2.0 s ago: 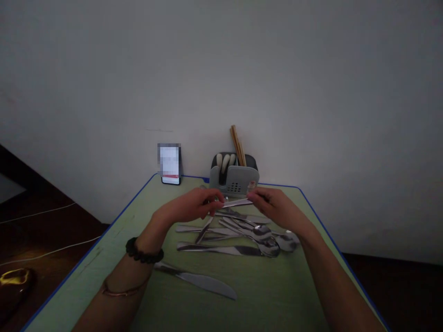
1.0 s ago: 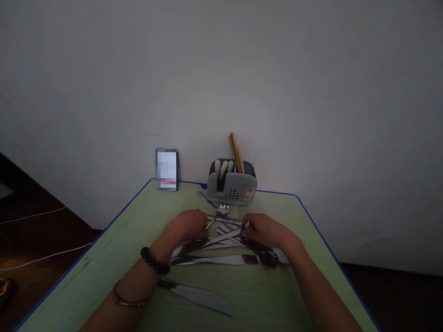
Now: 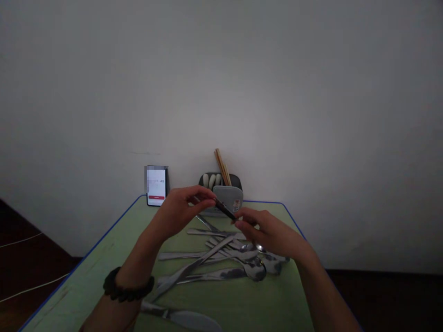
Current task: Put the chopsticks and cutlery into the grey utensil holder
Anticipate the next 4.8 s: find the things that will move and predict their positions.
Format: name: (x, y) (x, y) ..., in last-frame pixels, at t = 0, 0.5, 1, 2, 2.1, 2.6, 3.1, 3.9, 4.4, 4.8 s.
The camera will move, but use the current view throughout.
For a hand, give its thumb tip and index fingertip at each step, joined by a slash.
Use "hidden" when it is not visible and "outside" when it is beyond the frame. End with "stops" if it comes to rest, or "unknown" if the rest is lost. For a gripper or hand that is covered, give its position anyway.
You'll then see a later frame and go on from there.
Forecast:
steel soup spoon: (233, 217) (239, 214) (247, 198) (238, 198) (234, 199) (232, 196) (228, 201) (222, 169) (208, 183) (201, 181)
left hand: (214, 202)/(214, 200) (220, 205)/(218, 207) (222, 210)/(223, 220) (210, 196)/(206, 213) (210, 200)/(207, 213) (209, 202)/(205, 211) (206, 209)/(203, 216) (201, 197)/(204, 186) (200, 203)/(198, 191) (199, 204)/(198, 190)
right hand: (238, 222)/(235, 227) (235, 212)/(236, 220) (250, 191)/(246, 192) (252, 188)/(249, 200) (250, 189)/(243, 195) (246, 190)/(239, 190) (237, 197)/(237, 195) (234, 167)/(231, 171) (204, 177)/(206, 181) (200, 173)/(200, 176)

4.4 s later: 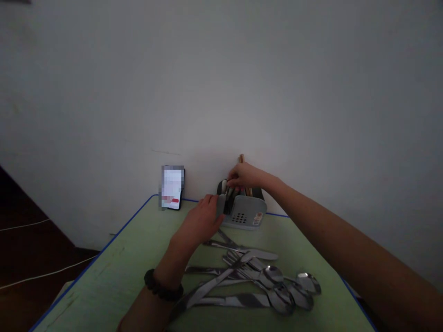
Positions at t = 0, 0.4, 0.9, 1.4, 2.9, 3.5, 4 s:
steel soup spoon: (230, 191) (221, 187) stops
long slim steel spoon: hidden hidden hidden hidden (246, 268) (244, 269) (247, 255)
left hand: (222, 213)/(219, 199) (221, 214)/(219, 198) (221, 214)/(219, 198) (221, 216)/(219, 198) (228, 255)/(226, 255) (228, 259)/(227, 257) (216, 278)/(226, 260)
right hand: (228, 184)/(229, 189) (222, 179)/(220, 183) (223, 178)/(220, 175) (233, 185)/(229, 174) (276, 246)/(272, 250) (271, 242)/(269, 245) (272, 297)/(268, 267)

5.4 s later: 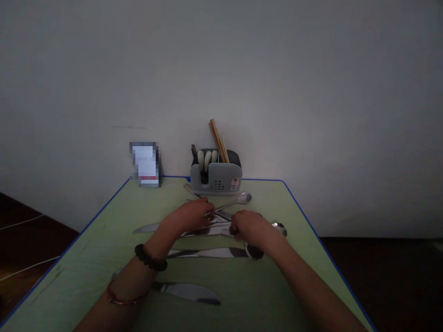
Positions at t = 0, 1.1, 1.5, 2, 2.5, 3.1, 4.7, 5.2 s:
steel soup spoon: hidden (227, 232) (226, 234) (225, 223) (230, 190) (223, 174) (197, 152) (197, 153)
left hand: (207, 222)/(212, 218) (204, 224)/(210, 213) (207, 228)/(209, 225) (209, 200)/(207, 196) (216, 206)/(215, 214) (193, 181)/(197, 187) (195, 188)/(192, 163) (196, 189)/(193, 162)
right hand: (239, 238)/(235, 233) (228, 236)/(229, 230) (227, 234)/(227, 233) (220, 216)/(221, 219) (229, 189)/(234, 183) (248, 162)/(245, 175) (195, 149)/(197, 151) (193, 146)/(195, 147)

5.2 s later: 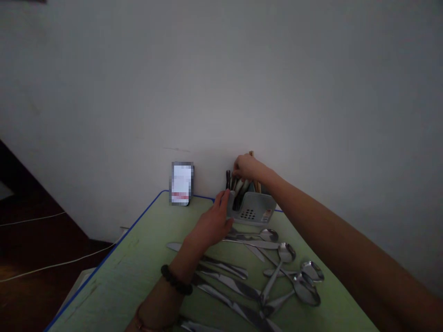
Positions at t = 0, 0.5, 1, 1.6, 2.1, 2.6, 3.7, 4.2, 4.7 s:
steel soup spoon: (275, 274) (275, 274) (275, 274) (275, 274) (275, 274) (270, 260) (302, 251) (307, 235) (293, 227)
long slim steel spoon: (247, 233) (247, 233) (247, 233) (244, 239) (236, 241) (230, 233) (228, 242) stops
left hand: (231, 217)/(230, 189) (231, 218)/(230, 190) (230, 219)/(226, 193) (217, 246)/(219, 238) (200, 252)/(204, 247) (213, 244)/(218, 232) (241, 240)/(240, 230) (237, 251)/(237, 240) (259, 241)/(262, 231)
right hand: (230, 174)/(232, 174) (235, 171)/(234, 168) (251, 185)/(249, 181) (273, 257)/(267, 248) (277, 262)/(268, 250) (271, 255)/(272, 252) (291, 229)/(286, 230) (301, 213)/(296, 211) (299, 210)/(292, 207)

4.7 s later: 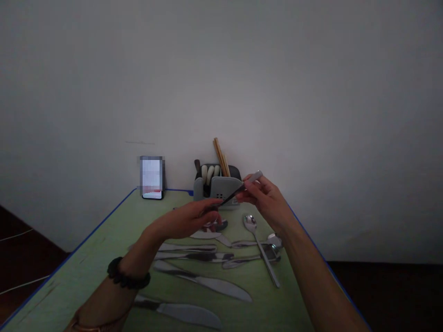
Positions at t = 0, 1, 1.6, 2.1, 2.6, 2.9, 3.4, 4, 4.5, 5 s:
steel soup spoon: (234, 194) (226, 207) (222, 198) (226, 191) (223, 200) (225, 186) (206, 155) (205, 170) (206, 167) (207, 172)
left hand: (217, 216)/(224, 208) (214, 206)/(207, 220) (210, 197)/(207, 204) (208, 194)/(214, 189) (202, 200)/(202, 211) (204, 193)/(192, 204) (196, 188)/(197, 176) (195, 191)/(198, 178) (195, 191)/(198, 177) (193, 193)/(192, 185)
right hand: (245, 181)/(244, 181) (234, 206)/(234, 214) (236, 198)/(229, 198) (239, 193)/(237, 197) (239, 197)/(241, 206) (242, 180)/(244, 186) (208, 146)/(213, 152) (204, 166)/(207, 168) (205, 166)/(207, 158) (217, 166)/(217, 165)

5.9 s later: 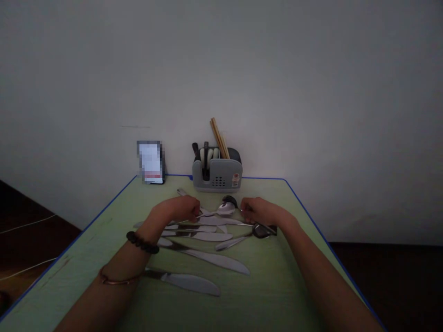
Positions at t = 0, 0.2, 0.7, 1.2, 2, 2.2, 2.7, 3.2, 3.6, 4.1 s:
long slim steel spoon: (210, 213) (209, 213) (208, 213) (208, 213) (222, 197) (227, 197) (218, 211) (217, 217) stops
long steel spoon: (248, 213) (245, 207) (245, 211) (245, 212) (245, 212) (245, 212) (245, 212) (245, 212) (245, 207) (231, 189)
left hand: (192, 219)/(194, 218) (192, 210)/(196, 209) (189, 208)/(193, 206) (191, 209)/(192, 207) (207, 198)/(208, 201) (220, 196)/(218, 198) (197, 205)/(197, 209) (191, 209)/(195, 210) (204, 203)/(206, 196) (217, 186)/(211, 202)
right hand: (245, 215)/(242, 214) (245, 208)/(237, 204) (260, 227)/(253, 213) (255, 214)/(255, 214) (243, 208)/(231, 195) (239, 203)/(234, 199) (240, 214)/(238, 217) (250, 209)/(250, 208) (252, 208)/(250, 208) (237, 190)/(234, 190)

